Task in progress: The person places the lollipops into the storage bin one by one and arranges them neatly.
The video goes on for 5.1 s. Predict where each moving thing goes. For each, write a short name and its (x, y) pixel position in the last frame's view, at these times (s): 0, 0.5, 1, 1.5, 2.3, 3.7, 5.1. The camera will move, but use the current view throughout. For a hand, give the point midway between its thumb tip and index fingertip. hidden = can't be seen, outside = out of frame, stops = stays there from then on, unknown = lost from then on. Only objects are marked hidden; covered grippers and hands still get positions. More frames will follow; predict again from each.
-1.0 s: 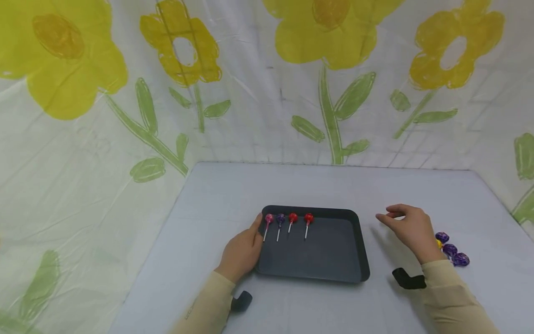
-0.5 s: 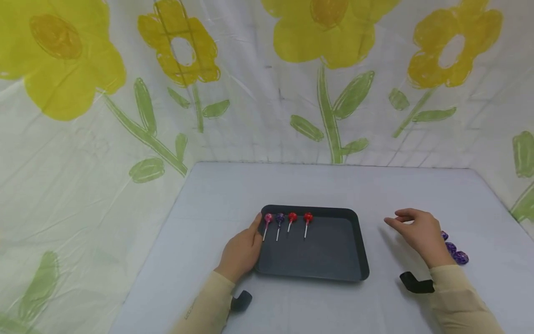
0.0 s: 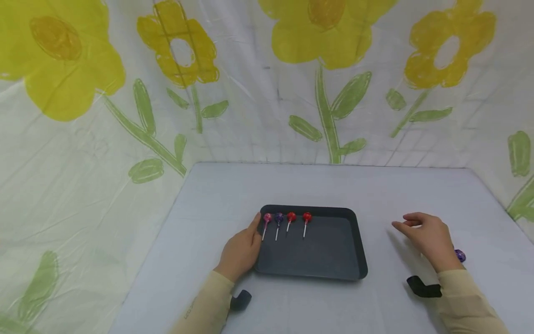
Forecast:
orange lollipop: hidden hidden (427, 231) (426, 231) (424, 225) (382, 214) (340, 209)
right hand: (396, 222) (408, 225) (421, 228) (422, 231) (420, 225) (377, 211) (335, 206)

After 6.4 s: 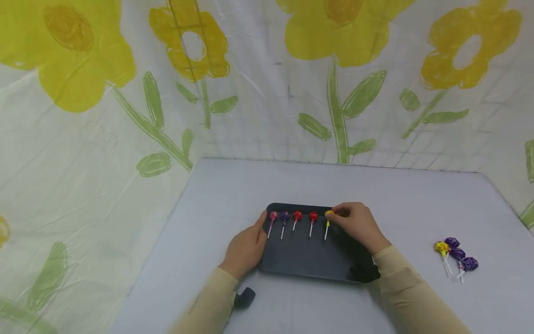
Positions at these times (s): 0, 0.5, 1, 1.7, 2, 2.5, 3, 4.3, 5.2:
right hand: (325, 215) (322, 217) (324, 219) (324, 219) (324, 219) (325, 216) (329, 211) (343, 208) (359, 210)

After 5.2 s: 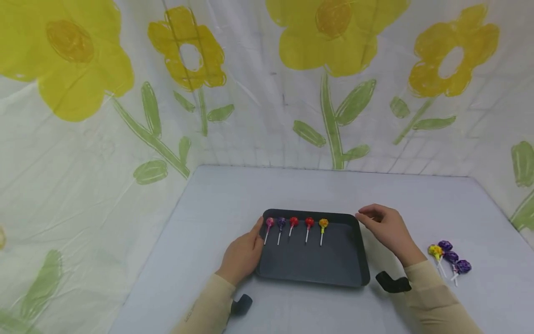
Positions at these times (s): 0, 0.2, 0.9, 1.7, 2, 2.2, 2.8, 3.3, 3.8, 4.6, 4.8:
right hand: (354, 214) (357, 215) (375, 222) (398, 231) (407, 232) (412, 234) (425, 236) (430, 242) (433, 251) stops

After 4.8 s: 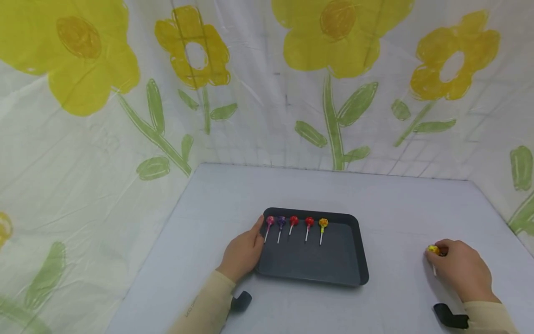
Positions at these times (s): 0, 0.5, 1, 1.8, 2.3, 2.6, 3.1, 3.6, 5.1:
yellow lollipop: (433, 251) (433, 247) (428, 240) (417, 235) (411, 232) (408, 232) (401, 230) (394, 228) (368, 223)
right hand: (430, 254) (430, 248) (426, 238) (416, 234) (408, 232) (405, 232) (398, 229) (390, 227) (364, 221)

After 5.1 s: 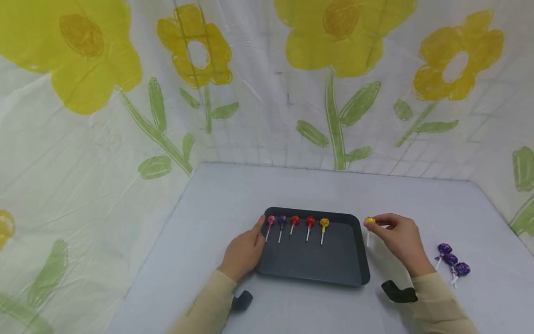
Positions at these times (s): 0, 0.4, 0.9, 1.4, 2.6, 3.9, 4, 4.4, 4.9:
yellow lollipop: (370, 224) (362, 223) (355, 221) (354, 220) (340, 223) stops
right hand: (365, 221) (357, 221) (351, 219) (350, 217) (336, 222) (337, 230) stops

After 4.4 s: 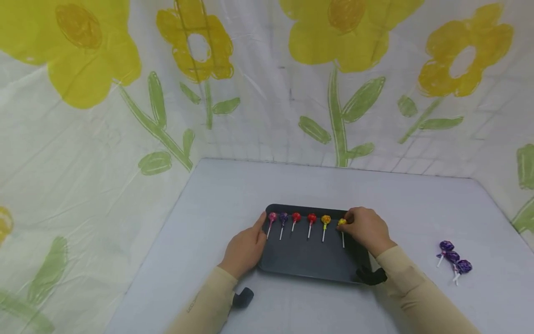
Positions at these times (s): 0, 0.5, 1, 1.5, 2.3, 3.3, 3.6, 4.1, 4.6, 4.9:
right hand: (339, 227) (339, 226) (339, 230) (337, 233) (339, 228) (347, 225) (350, 226) (354, 227) (365, 229) (370, 231)

